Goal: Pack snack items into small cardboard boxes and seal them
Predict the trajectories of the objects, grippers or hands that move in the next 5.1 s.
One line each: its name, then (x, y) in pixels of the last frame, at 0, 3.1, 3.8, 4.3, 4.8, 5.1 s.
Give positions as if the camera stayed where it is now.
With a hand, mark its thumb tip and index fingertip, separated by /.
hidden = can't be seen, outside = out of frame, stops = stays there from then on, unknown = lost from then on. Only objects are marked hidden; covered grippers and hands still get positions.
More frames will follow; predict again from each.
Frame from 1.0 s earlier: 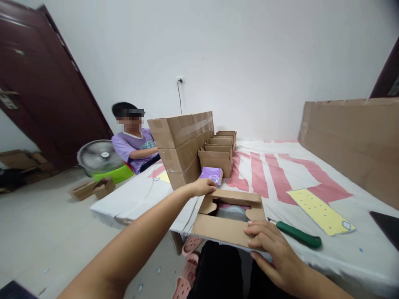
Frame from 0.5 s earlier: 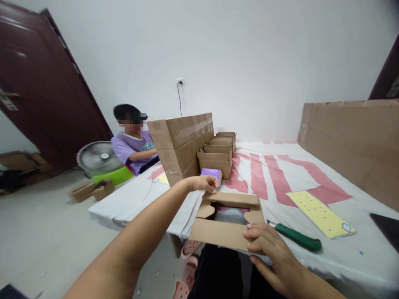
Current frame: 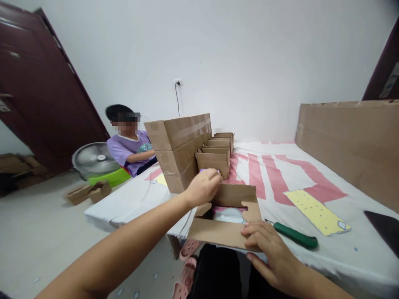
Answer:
small cardboard box: (226, 218) (235, 207) (235, 207) (233, 203) (209, 190) (210, 186)
pink and white soft pack: (228, 215) (227, 176) (230, 150) (289, 180) (253, 244) (218, 217)
right hand: (254, 252)/(250, 251) (234, 186)/(236, 169) (236, 150)/(246, 137) (308, 180)/(295, 175) (261, 249)/(262, 209) (217, 226)/(229, 203)

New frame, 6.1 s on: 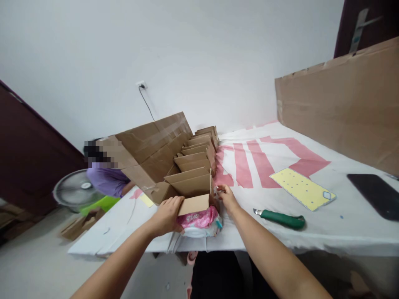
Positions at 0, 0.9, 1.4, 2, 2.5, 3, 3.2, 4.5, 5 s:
small cardboard box: (190, 194) (190, 193) (190, 193) (190, 192) (179, 183) stops
pink and white soft pack: (199, 222) (199, 222) (199, 222) (199, 222) (199, 222) (194, 207) (194, 201) stops
left hand: (181, 228)/(185, 201) (182, 228)/(185, 202) (181, 228)/(185, 201) (185, 223)/(186, 200) (194, 229)/(199, 217) (200, 218)/(208, 206) (200, 211)/(207, 198) stops
right hand: (217, 193)/(216, 189) (215, 191)/(216, 189) (216, 190)/(216, 188) (217, 190)/(217, 189) (218, 190)/(220, 190) (217, 190)/(220, 190) (216, 191)/(219, 191) (309, 193)/(306, 188) (240, 201)/(241, 201)

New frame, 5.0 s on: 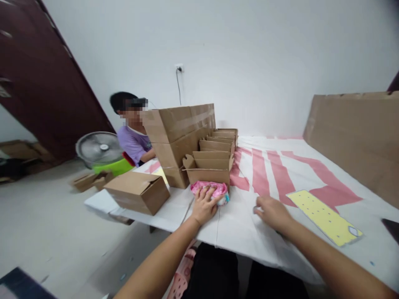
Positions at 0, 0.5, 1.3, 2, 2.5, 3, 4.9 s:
pink and white soft pack: (210, 192) (210, 191) (207, 184) (209, 176) stops
small blue-white paper sticker: hidden (225, 216) (227, 213) (231, 207) (302, 196) hidden (299, 197)
left hand: (216, 204)/(224, 195) (213, 200)/(213, 188) (207, 193)/(208, 181) (211, 185)/(209, 177) stops
right hand: (259, 210)/(259, 209) (228, 217)/(229, 219) (231, 214)/(228, 215) (236, 207)/(233, 205) (303, 197)/(304, 194) (302, 199)/(297, 196) (234, 210)/(230, 208)

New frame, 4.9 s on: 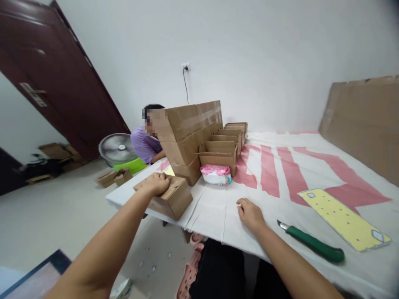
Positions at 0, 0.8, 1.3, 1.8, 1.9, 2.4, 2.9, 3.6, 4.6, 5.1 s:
small cardboard box: hidden (227, 211) (228, 212) (234, 211) (234, 211) (246, 217) (247, 220) (247, 223) (246, 219) (245, 218)
green utility knife: (312, 243) (312, 243) (312, 243) (312, 243) (312, 243) (292, 232) (260, 180) (229, 203) (279, 216) (321, 220)
right hand: (241, 207)/(237, 205) (266, 189)/(257, 192) (263, 191)/(252, 195) (263, 185)/(260, 192) (268, 191)/(269, 196) (295, 233)/(287, 225) (265, 181)/(259, 176) (244, 201)/(237, 199) (291, 210)/(278, 212) (329, 224)/(317, 220)

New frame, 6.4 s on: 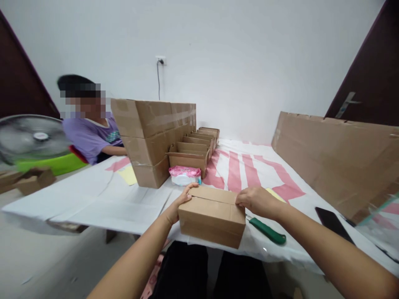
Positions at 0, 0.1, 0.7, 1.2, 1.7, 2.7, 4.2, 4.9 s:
left hand: (191, 196)/(197, 185) (191, 196)/(197, 186) (191, 196)/(196, 185) (191, 196)/(196, 186) (191, 196)/(196, 186) (191, 196)/(196, 186) (191, 196)/(198, 185) (188, 222)/(190, 225)
right hand: (242, 202)/(239, 209) (243, 202)/(241, 210) (242, 198)/(238, 203) (241, 197)/(239, 202) (238, 201)/(238, 205) (239, 211)/(237, 220) (264, 252)/(265, 257) (232, 228)/(224, 224)

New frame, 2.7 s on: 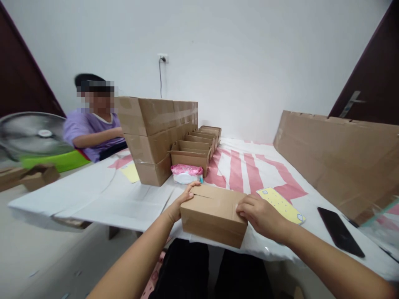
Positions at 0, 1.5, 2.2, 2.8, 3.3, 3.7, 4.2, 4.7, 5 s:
white and yellow snack packet: hidden hidden (217, 209) (217, 209) (211, 206) (213, 210) (222, 169) (219, 147) (217, 152)
left hand: (193, 195)/(198, 184) (194, 194)/(200, 184) (191, 220)/(193, 223) (189, 225)/(200, 211) (193, 221)/(196, 217) (193, 223)/(197, 219) (196, 218)/(198, 211) (211, 147)/(204, 130) (211, 150)/(207, 144)
right hand: (242, 210)/(240, 219) (266, 251)/(267, 256) (235, 227)/(227, 223) (247, 216)/(246, 211) (228, 217)/(225, 202) (227, 216)/(226, 208) (240, 170)/(238, 161) (228, 145)/(227, 139) (226, 150)/(225, 145)

